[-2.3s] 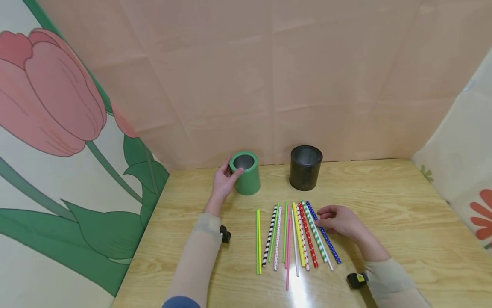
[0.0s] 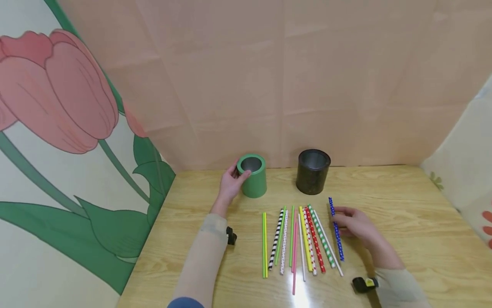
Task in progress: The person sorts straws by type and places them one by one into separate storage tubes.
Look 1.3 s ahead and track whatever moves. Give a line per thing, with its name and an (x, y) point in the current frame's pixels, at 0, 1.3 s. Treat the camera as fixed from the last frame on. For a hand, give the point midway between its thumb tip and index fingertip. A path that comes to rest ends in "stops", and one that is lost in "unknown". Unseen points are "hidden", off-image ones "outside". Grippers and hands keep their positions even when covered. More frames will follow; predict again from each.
blue polka-dot straw: (336, 228) (329, 193)
right hand: (342, 213) (345, 181)

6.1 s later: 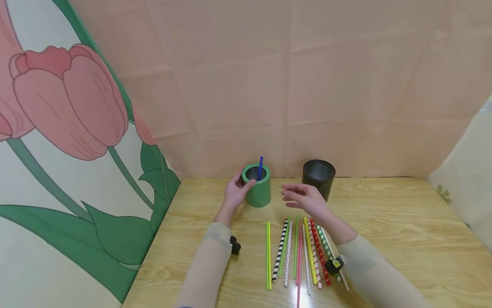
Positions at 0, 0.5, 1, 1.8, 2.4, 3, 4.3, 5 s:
right hand: (293, 189) (322, 212) (331, 227) (333, 231) (334, 232) (333, 233) (328, 239) (332, 235)

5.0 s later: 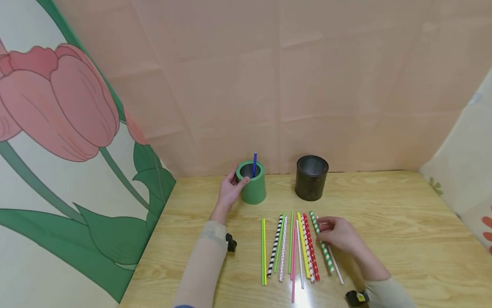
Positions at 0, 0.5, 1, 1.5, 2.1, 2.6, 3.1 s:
green and white striped straw: (322, 242) (325, 236) (330, 233) (330, 232) (331, 232) stops
thin white straw: (330, 250) (333, 251) (337, 250) (340, 249) (342, 249) stops
right hand: (326, 230) (332, 222) (338, 221) (338, 220) (339, 220) (340, 219) (342, 218)

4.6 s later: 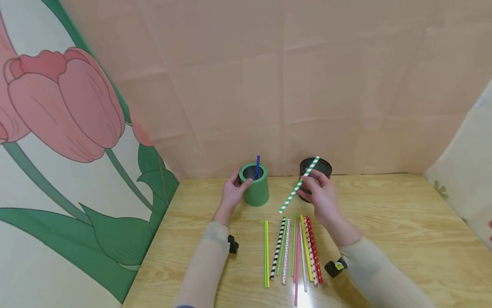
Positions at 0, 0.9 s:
green and white striped straw: (299, 185) (277, 158)
right hand: (313, 174) (292, 151)

